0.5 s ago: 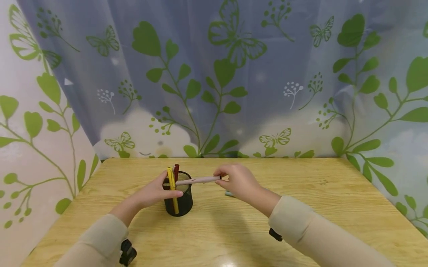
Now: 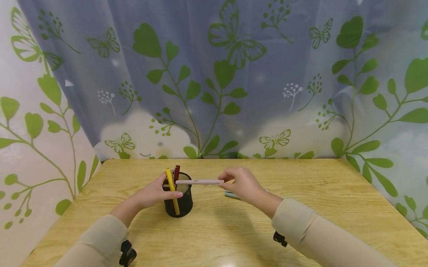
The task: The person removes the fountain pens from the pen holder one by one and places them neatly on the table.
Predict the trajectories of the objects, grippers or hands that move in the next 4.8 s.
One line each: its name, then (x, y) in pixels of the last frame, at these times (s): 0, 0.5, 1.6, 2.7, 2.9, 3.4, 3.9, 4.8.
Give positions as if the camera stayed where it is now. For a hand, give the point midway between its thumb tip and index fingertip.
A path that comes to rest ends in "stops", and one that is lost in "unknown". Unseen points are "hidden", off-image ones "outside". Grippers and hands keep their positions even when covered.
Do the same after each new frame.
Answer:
pale pink fountain pen: (200, 182) (206, 181) (222, 182) (233, 188) (234, 188) (242, 188) (247, 196) (249, 204)
right hand: (218, 181) (224, 180) (240, 183) (250, 187) (251, 188) (258, 188) (262, 193) (265, 206)

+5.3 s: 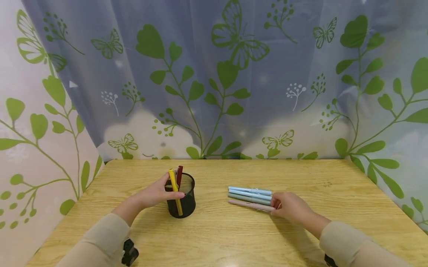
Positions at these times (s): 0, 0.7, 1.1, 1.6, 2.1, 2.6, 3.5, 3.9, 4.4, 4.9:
yellow fountain pen: (176, 191) (176, 191) (176, 191) (176, 191) (176, 191) (176, 191) (175, 191) (182, 192) (188, 186) (194, 180)
right hand: (269, 207) (268, 206) (263, 199) (244, 187) (221, 177) (197, 176) (172, 174) (180, 176) (192, 179) (205, 176)

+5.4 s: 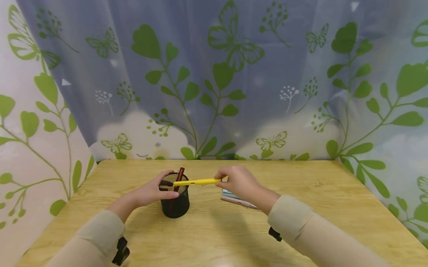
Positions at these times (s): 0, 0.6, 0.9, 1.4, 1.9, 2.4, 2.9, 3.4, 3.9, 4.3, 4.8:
yellow fountain pen: (197, 182) (200, 184) (203, 184) (209, 184) (215, 185) (221, 189) (230, 191) (236, 189) (242, 196) (245, 206) (245, 209)
right hand: (215, 181) (219, 185) (222, 185) (227, 185) (233, 186) (239, 190) (247, 192) (253, 192) (257, 198) (260, 203) (260, 211)

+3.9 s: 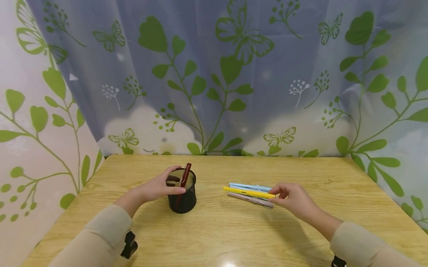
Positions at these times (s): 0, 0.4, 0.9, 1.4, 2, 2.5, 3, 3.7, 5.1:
yellow fountain pen: (249, 192) (255, 203) (256, 206) (253, 205) (254, 205) (254, 204) (254, 203) (238, 202) (238, 202)
right hand: (265, 194) (268, 200) (268, 208) (268, 210) (269, 209) (271, 206) (270, 207) (267, 200) (242, 186)

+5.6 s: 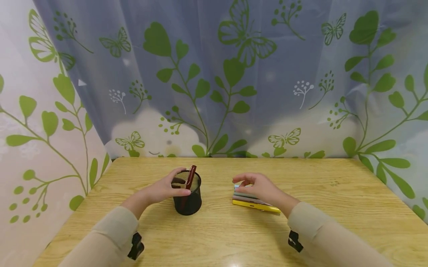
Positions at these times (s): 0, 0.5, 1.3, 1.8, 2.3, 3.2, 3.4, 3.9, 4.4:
dark red fountain pen: (189, 185) (189, 185) (189, 185) (190, 186) (194, 184) (199, 181) (200, 181) (209, 182) (217, 182)
right hand: (233, 182) (215, 172) (196, 166) (195, 172) (203, 172) (219, 179) (221, 182) (228, 182) (235, 182)

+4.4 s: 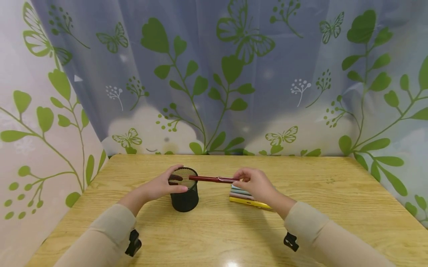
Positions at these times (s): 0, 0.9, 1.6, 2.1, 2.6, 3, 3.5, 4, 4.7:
dark red fountain pen: (214, 179) (227, 182) (244, 190) (252, 198) (257, 206) (256, 207) (254, 208) stops
right hand: (232, 179) (246, 182) (260, 189) (269, 198) (272, 205) (270, 206) (270, 210) stops

